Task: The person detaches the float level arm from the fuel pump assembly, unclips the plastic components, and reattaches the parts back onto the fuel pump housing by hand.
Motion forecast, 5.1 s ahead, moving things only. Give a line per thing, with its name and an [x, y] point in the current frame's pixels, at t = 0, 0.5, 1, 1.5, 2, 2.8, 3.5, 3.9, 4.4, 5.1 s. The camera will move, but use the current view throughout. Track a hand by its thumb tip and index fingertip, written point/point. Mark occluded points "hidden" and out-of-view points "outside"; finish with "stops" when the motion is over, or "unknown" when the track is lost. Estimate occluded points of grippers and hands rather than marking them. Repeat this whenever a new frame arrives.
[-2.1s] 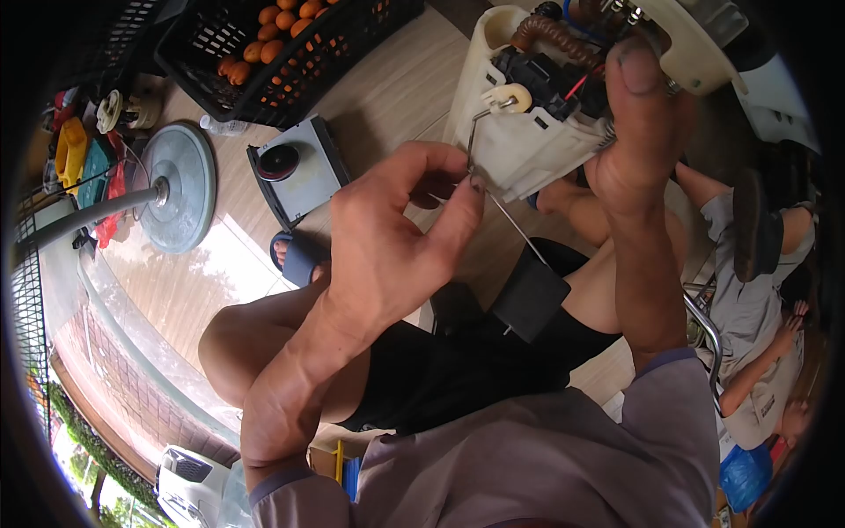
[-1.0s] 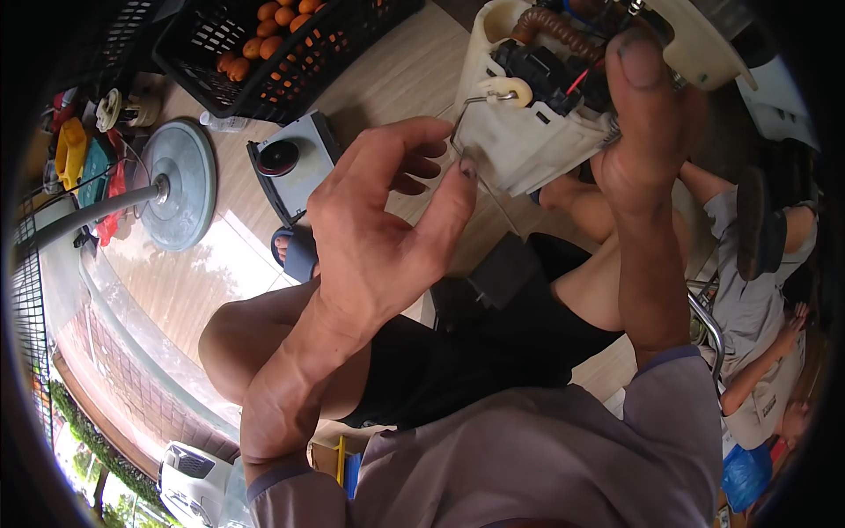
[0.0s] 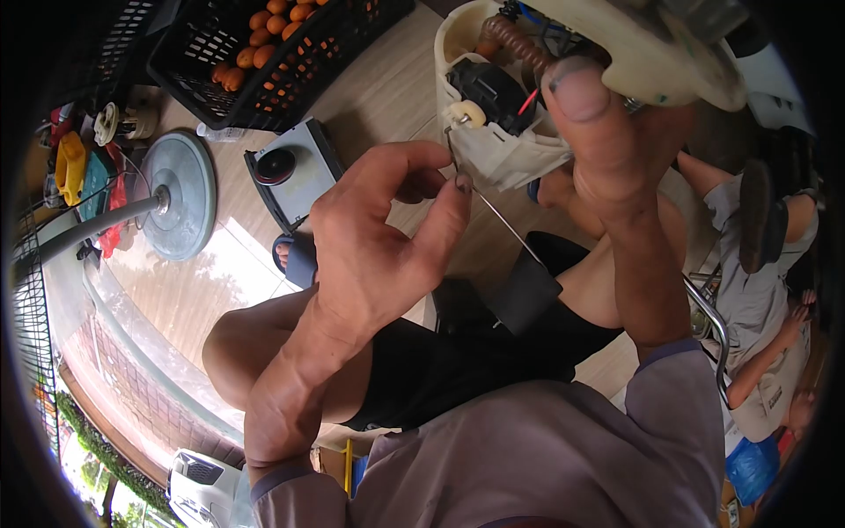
cream plastic fuel pump assembly: [528, 86] [510, 82] [487, 80] [479, 86] [489, 103] [483, 92] [473, 103] [485, 105] [504, 111] [506, 119]
wire float arm with black float: [496, 214] [510, 225] [525, 239] [548, 243] [573, 234] [603, 210] [643, 177] [650, 168] [663, 170] [665, 181]
left hand: [454, 189]/[437, 162] [467, 202]/[452, 176] [476, 231]/[462, 195] [492, 248]/[483, 200] [526, 229]/[514, 211] [565, 282]/[558, 170] [561, 463]/[557, 171] [586, 468]/[604, 188] [560, 440]/[619, 325] [547, 459]/[618, 365]
right hand: [560, 89]/outside [505, 98]/outside [461, 94]/outside [497, 73]/outside [584, 16]/outside outside outside outside [528, 67]/outside outside

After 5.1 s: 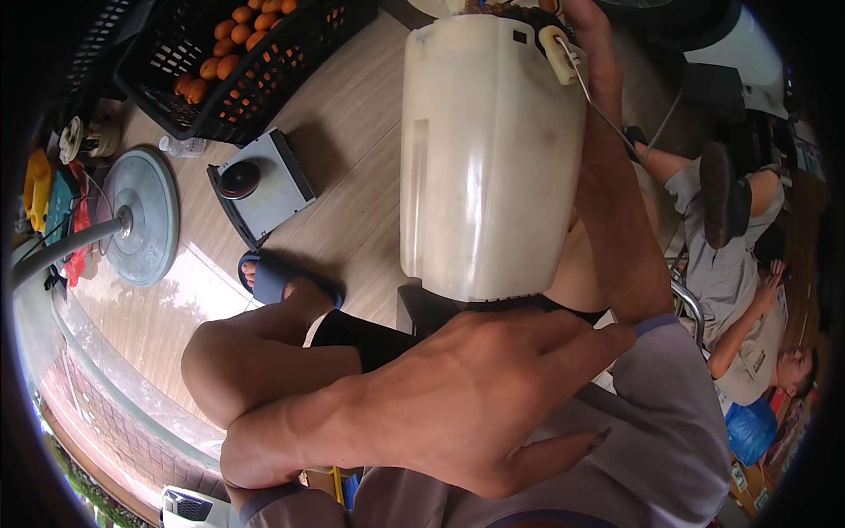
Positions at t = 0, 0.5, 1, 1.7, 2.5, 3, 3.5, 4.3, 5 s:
cream plastic fuel pump assembly: [491, 112] [489, 113] [487, 117] [473, 132] [465, 150] [441, 138] [466, 263] [462, 296] [460, 307]
wire float arm with black float: [643, 161] [641, 158] [634, 167] [631, 197] [617, 207] [586, 210] [585, 225] [544, 238] [535, 272]
left hand: [570, 437]/[624, 333] [570, 469]/[626, 364] [504, 293]/[546, 200] [507, 271]/[531, 138] [506, 262]/[538, 166] [451, 242]/[521, 172] [471, 225]/[505, 186] [413, 276]/[467, 239] [417, 294]/[452, 256]
right hand: outside outside/[480, 3] [558, 2]/[460, 10] [539, 22]/[456, 24] [527, 26]/[450, 28] [484, 31]/[414, 43] [466, 64]/[407, 86] [402, 124]/[371, 178] [395, 142]/[393, 198]

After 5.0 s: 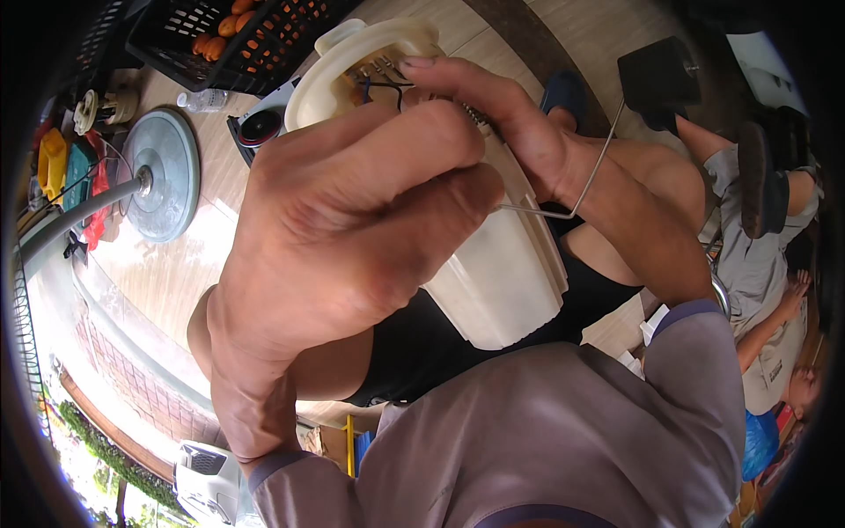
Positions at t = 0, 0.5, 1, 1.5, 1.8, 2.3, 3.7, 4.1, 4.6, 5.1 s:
cream plastic fuel pump assembly: [482, 251] [514, 271] [511, 275] [513, 275] [527, 275] [527, 276] [518, 156] [490, 148] [291, 77] [257, 169]
wire float arm with black float: [573, 214] [579, 259] [573, 263] [573, 262] [570, 266] [572, 282] [655, 223] [642, 217] [512, 107] [448, 114]
left hand: [432, 231]/[475, 185] [445, 259]/[497, 222] [450, 262]/[485, 240] [446, 269]/[483, 238] [455, 267]/[487, 236] [463, 275]/[493, 245] [325, 174]/[248, 98] [424, 239]/[473, 117] [267, 147]/[345, 52] [309, 229]/[278, 131]
right hand: [411, 59]/[409, 121] [420, 88]/[392, 162] [423, 132]/[398, 183] [453, 148]/[402, 159] [577, 207]/[472, 155] [424, 143]/[407, 192] outside/[435, 7] outside outside [432, 165]/[434, 92]

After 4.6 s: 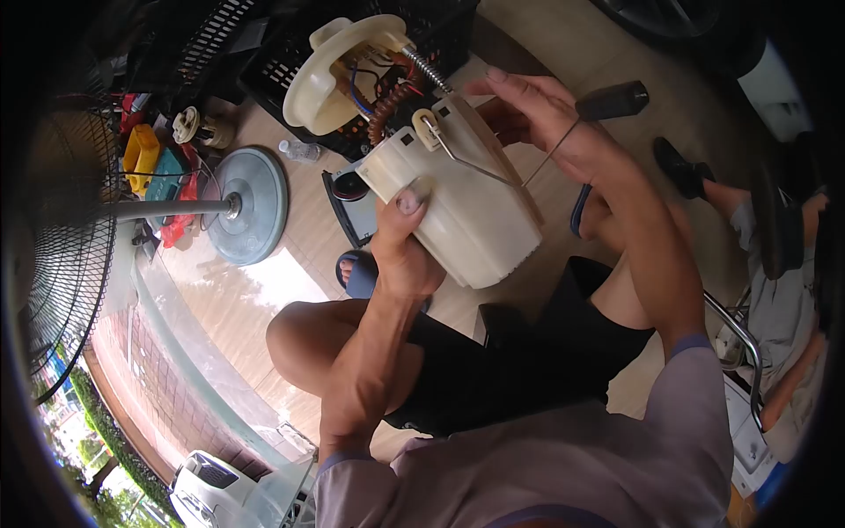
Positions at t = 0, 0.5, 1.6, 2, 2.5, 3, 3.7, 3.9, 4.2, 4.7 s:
cream plastic fuel pump assembly: [416, 158] [380, 207] [443, 215] [459, 212] [472, 221] [474, 224] [480, 213] [480, 207] [480, 203] [465, 191]
wire float arm with black float: [526, 183] [491, 186] [557, 139] [589, 139] [596, 143] [585, 218] [599, 210] [601, 207] [605, 206] [597, 200]
left hand: [410, 190]/[440, 147] [413, 244]/[390, 188] [440, 247]/[458, 196] [457, 249]/[476, 202] [483, 262]/[480, 192] [486, 270]/[480, 210] [503, 262]/[479, 203] [509, 253]/[479, 197] [511, 255]/[478, 192] [512, 246]/[442, 153]
right hand: [489, 72]/[468, 100] [484, 210]/[485, 176] [499, 200]/[488, 147] [522, 205]/[509, 154] [529, 210]/[525, 138] [533, 216]/[533, 171] [546, 210]/[558, 187] [544, 207]/[560, 195] [551, 204]/[570, 200] [548, 199]/[576, 150]

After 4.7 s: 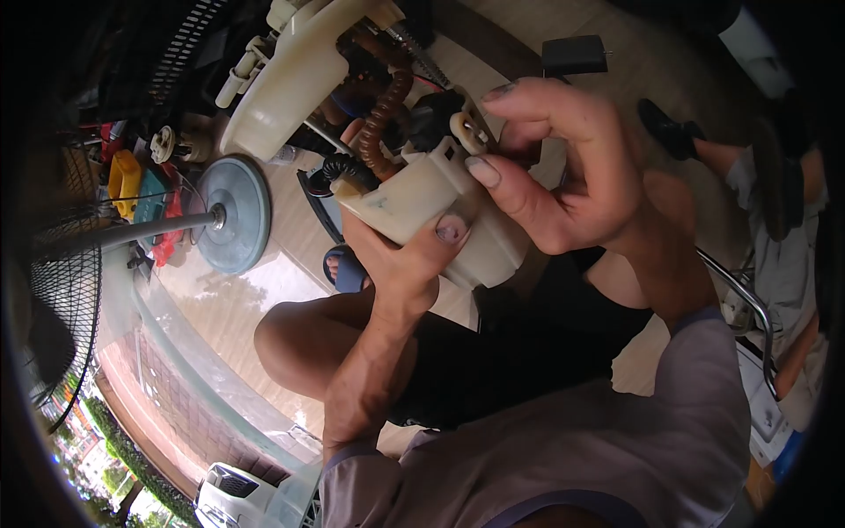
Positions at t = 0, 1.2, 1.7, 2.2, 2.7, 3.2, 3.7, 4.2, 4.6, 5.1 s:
cream plastic fuel pump assembly: [403, 165] [366, 195] [367, 200] [380, 205] [368, 207] [371, 207] [362, 207] [350, 211] [346, 213] [341, 212]
wire float arm with black float: [541, 148] [482, 139] [488, 146] [502, 167] [487, 181] [487, 187] [480, 189] [472, 187] stops
left hand: [454, 217]/[382, 131] [356, 245]/[379, 191] [388, 248]/[379, 191] [417, 263]/[373, 181] [390, 266]/[366, 202] [391, 263]/[371, 200] [379, 264]/[365, 200] [363, 269]/[359, 206] [358, 272]/[349, 206] [353, 271]/[346, 209]
right hand: [486, 157]/[497, 89] [479, 155]/[468, 111] [527, 66]/[530, 35] [528, 55]/[531, 24] [543, 59]/[536, 23] [551, 82]/[536, 31] [550, 74]/[549, 1] [580, 12]/[560, 38] [577, 13]/[541, 16] [570, 15]/[550, 42]

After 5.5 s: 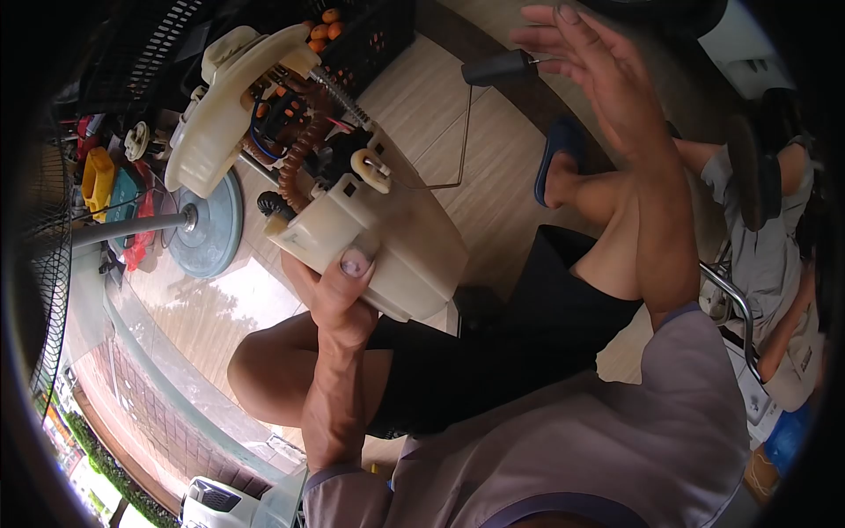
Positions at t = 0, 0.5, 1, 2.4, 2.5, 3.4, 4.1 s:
cream plastic fuel pump assembly: [330, 195] [331, 193] [326, 198] [317, 194] [314, 194] [293, 192] [290, 203]
wire float arm with black float: [461, 178] [460, 183] [451, 202] [436, 191] [435, 193] stops
left hand: [351, 255]/[340, 194] [349, 254]/[336, 192] [319, 259]/[324, 205] [326, 247]/[324, 191] [326, 246]/[321, 190] [323, 272]/[294, 178] [325, 271]/[276, 177]
right hand: outside/[524, 12] [570, 5]/[530, 20] [537, 23]/[526, 29] [532, 91]/[511, 47] [529, 90]/[510, 46] [541, 106]/[517, 58] [519, 121]/[492, 68]

